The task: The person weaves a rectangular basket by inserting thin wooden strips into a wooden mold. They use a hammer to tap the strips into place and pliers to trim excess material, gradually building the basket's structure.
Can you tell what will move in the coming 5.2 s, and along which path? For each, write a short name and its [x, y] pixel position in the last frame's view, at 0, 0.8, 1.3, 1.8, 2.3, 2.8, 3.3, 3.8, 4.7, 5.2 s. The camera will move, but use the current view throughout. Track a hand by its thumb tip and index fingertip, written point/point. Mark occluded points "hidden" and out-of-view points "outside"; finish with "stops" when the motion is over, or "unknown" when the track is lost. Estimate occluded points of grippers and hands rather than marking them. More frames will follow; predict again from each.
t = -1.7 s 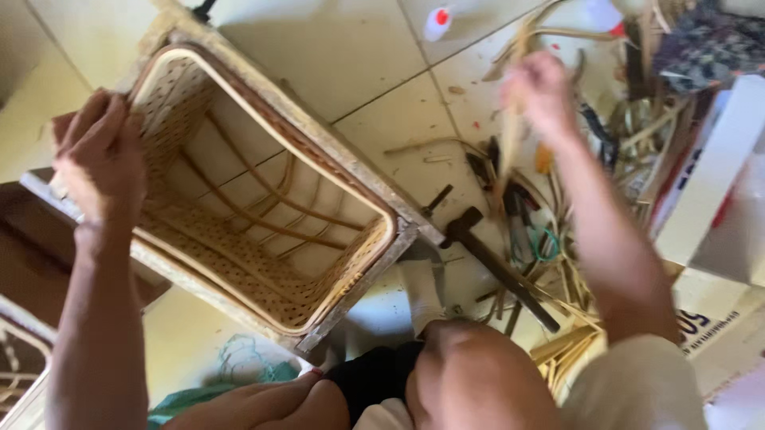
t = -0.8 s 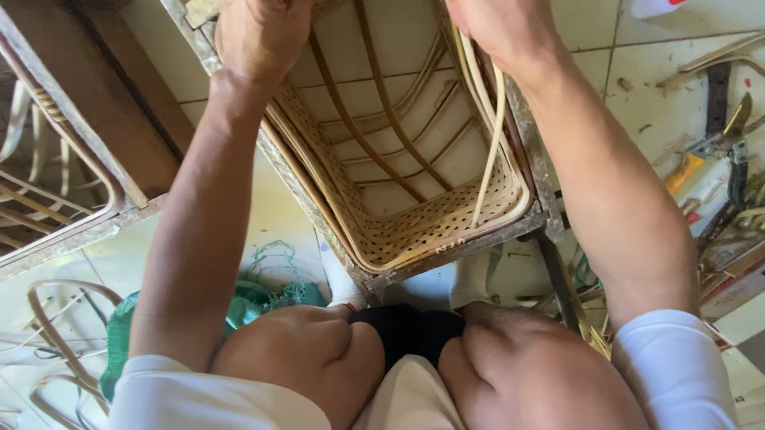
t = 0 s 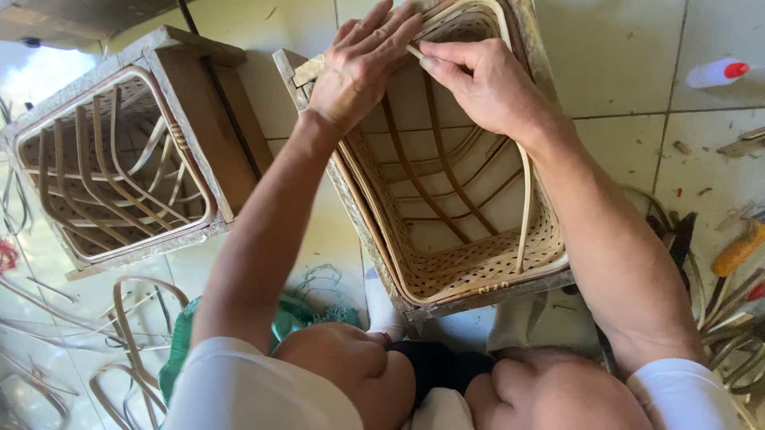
wooden mold with woven basket: [436, 155] [431, 156] [436, 173] [458, 172] [455, 170] [455, 173] [466, 179] [466, 167] [445, 183] [445, 181]
thin rattan strip: [524, 149] [516, 186] [472, 103] stops
dark-handled hammer: [604, 346] [604, 346] [604, 346] [604, 346] [608, 302] [511, 283] [367, 255] [341, 243] [321, 72] [293, 79]
left hand: [392, 49]/[418, 14] [383, 67]/[357, 14] [362, 102]/[325, 105] [337, 152]/[314, 157] [326, 172]/[306, 173] [323, 176]/[297, 185] [332, 185]/[301, 185] [325, 185]/[304, 182] [337, 143]/[315, 124] [337, 143]/[314, 131]
right hand: [429, 65]/[424, 47] [435, 89]/[449, 45] [605, 226]/[616, 200] [694, 126]/[694, 117] [590, 310]/[612, 301] [669, 282]/[687, 273] [398, 200]/[363, 215] [360, 191]/[336, 212] [345, 63]/[360, 66] [320, 74]/[341, 78]

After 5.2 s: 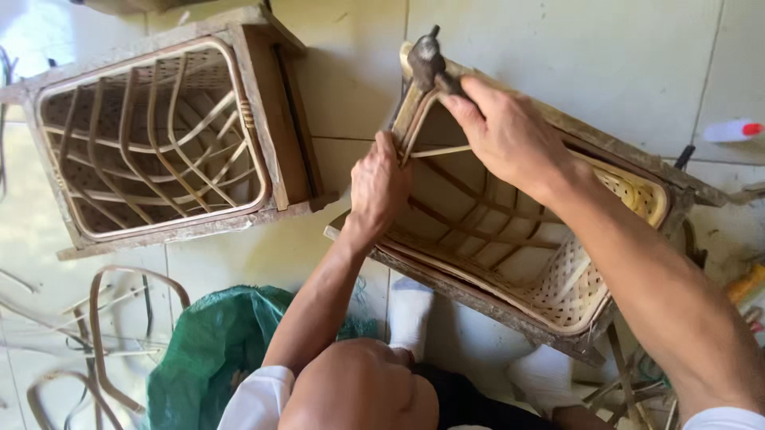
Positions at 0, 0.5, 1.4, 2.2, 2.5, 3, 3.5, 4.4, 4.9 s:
wooden mold with woven basket: [514, 209] [511, 207] [521, 189] [519, 204] [520, 201] [505, 191] [496, 214] [500, 208] [561, 212]
dark-handled hammer: [460, 96] [494, 99] [421, 277] [484, 270] [438, 263] [459, 246] [728, 355] [697, 329] [721, 320]
left hand: [408, 155]/[390, 140] [403, 163]/[386, 146] [415, 156]/[396, 138] [379, 197]/[357, 184] [374, 195]/[356, 180] [382, 197]/[350, 179] [451, 309]/[483, 280] [461, 305]/[479, 277] [541, 285]/[586, 225]
right hand: [456, 93]/[462, 100] [488, 101]/[487, 107] [417, 284]/[410, 244] [501, 220]/[464, 235] [454, 208]/[415, 224] [463, 211]/[434, 232] [693, 355]/[689, 340] [665, 322]/[659, 309] [712, 300]/[695, 292]

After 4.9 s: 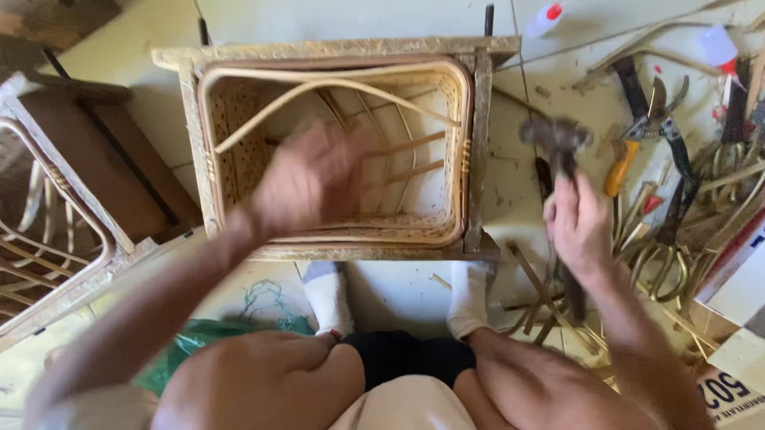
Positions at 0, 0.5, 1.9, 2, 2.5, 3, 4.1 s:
wooden mold with woven basket: [337, 153] [332, 149] [338, 160] [338, 160] [331, 155] [317, 147] [333, 148]
dark-handled hammer: [565, 197] [447, 24] [519, 193] [510, 191] [515, 185] [453, 261] [453, 261]
black-bladed knife: [572, 186] [572, 186] [572, 186] [572, 186] [572, 186] [572, 186] [633, 191]
left hand: [349, 228]/[375, 156] [403, 88]/[361, 42] [339, 88]/[304, 55] [329, 78]/[293, 62] [364, 81]/[327, 53] [365, 90]/[332, 28] [462, 157]/[455, 156]
right hand: [557, 182]/[548, 179] [487, 88]/[484, 75] [502, 206]/[515, 186] [501, 206]/[515, 185] [495, 196]/[510, 176] [580, 196]/[591, 194] [569, 219]/[589, 204]

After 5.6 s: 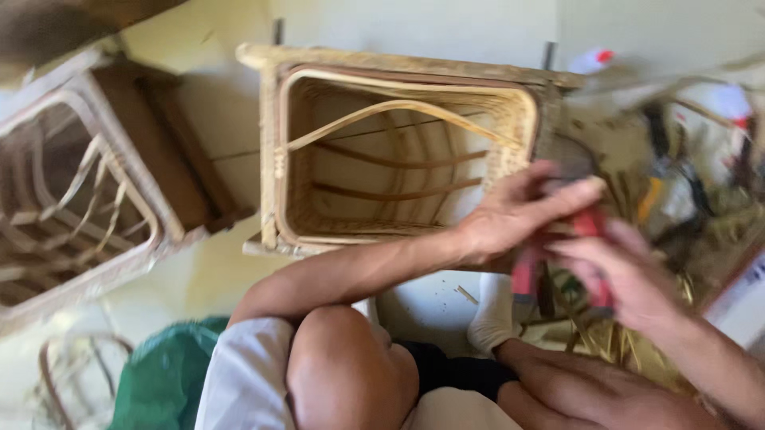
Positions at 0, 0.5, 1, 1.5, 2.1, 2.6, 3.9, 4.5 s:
wooden mold with woven basket: [404, 153] [404, 153] [404, 153] [404, 153] [404, 153] [404, 153] [445, 175] [458, 165]
red and black pliers: [568, 233] [528, 275] [487, 228] [478, 213] [483, 206] [477, 238] [559, 280] [564, 247]
left hand: [573, 187]/[575, 179] [526, 221]/[531, 225] [500, 170]/[520, 165] [490, 184]/[510, 176] [501, 189]/[512, 178] [494, 204]/[498, 195] [433, 258]/[443, 242] [432, 266]/[440, 234]
right hand: [567, 240]/[553, 239] [510, 303]/[497, 280] [478, 261]/[468, 226] [475, 222]/[460, 200] [485, 211]/[473, 200] [493, 249]/[469, 228] [575, 307]/[585, 297] [554, 272]/[576, 262]

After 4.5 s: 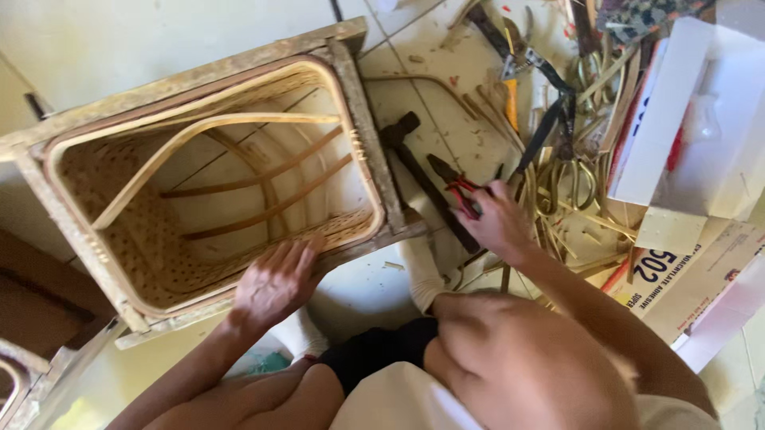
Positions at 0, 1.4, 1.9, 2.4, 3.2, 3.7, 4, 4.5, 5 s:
wooden mold with woven basket: [215, 185] [224, 178] [215, 172] [190, 173] [186, 182] [208, 165] [203, 175] [165, 200] [174, 205]
thin rattan strip: hidden [382, 146] [285, 162] [266, 169] [207, 180] [217, 153] stops
dark-handled hammer: [428, 182] [428, 182] [428, 182] [428, 182] [428, 182] [428, 182] [428, 182] [460, 127] [383, 163]
red and black pliers: [460, 188] [441, 178] stops
left hand: [322, 268]/[313, 234] [146, 252]/[110, 260] [128, 248]/[89, 242] [120, 252]/[84, 245] [113, 259]/[71, 239] [323, 256]/[307, 226] [322, 258]/[307, 223] [320, 250]/[308, 222] [324, 241]/[315, 221]
right hand: [458, 217]/[474, 198] [178, 43]/[217, 71] [94, 199]/[61, 192] [133, 214]/[116, 213] [154, 182]/[121, 155] [381, 181]/[397, 156] [432, 152]/[438, 128] [457, 141]/[459, 129] [360, 186]/[334, 150]

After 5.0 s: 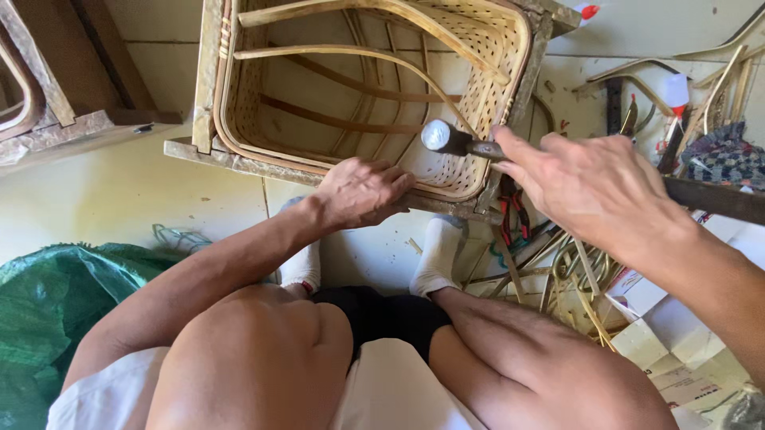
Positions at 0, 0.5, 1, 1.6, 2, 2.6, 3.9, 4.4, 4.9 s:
wooden mold with woven basket: [371, 84] [372, 84] [373, 79] [360, 72] [360, 68] [371, 76] [364, 71] stops
dark-handled hammer: [574, 171] [580, 175] [565, 170] [491, 232] [572, 192] [523, 237] [502, 208] [502, 214] [486, 197]
left hand: [402, 201]/[405, 179] [405, 206]/[410, 178] [403, 211]/[407, 183] [395, 213]/[403, 171] [429, 239]/[463, 197] [450, 233]/[481, 175] [399, 212]/[405, 171] [392, 205]/[374, 178] [389, 213]/[386, 160]
right hand: [508, 176]/[500, 130] [507, 170]/[503, 142] [545, 183]/[557, 165] [493, 242]/[488, 237] [572, 186]/[552, 170] [522, 220]/[510, 229] [497, 193]/[509, 183] [490, 196]/[511, 186] [471, 207]/[502, 180]

